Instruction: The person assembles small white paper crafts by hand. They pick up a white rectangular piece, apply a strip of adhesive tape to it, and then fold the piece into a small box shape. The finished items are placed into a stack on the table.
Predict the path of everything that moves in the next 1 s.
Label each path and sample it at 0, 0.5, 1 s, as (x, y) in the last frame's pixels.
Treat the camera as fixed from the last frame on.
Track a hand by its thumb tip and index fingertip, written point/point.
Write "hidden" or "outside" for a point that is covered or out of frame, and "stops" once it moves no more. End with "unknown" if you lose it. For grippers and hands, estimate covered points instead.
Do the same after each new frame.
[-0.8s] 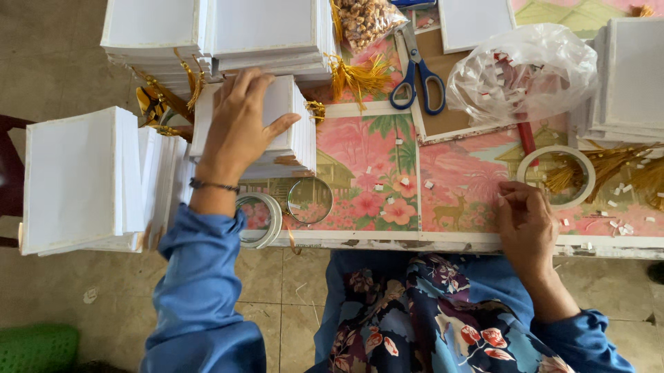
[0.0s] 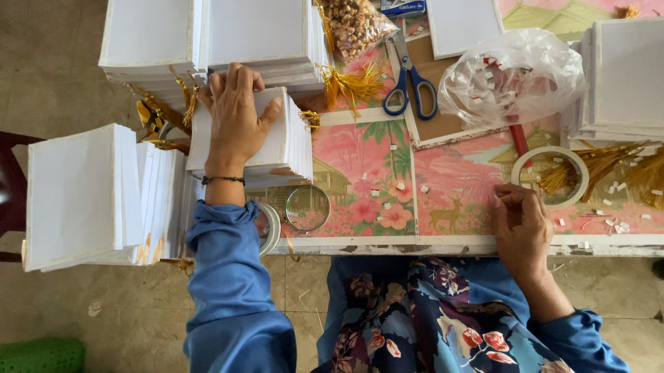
white booklet with gold tassel: (240, 128) (224, 129) (204, 159)
left hand: (281, 99)/(259, 94) (227, 86)/(234, 98) (204, 147)/(226, 157)

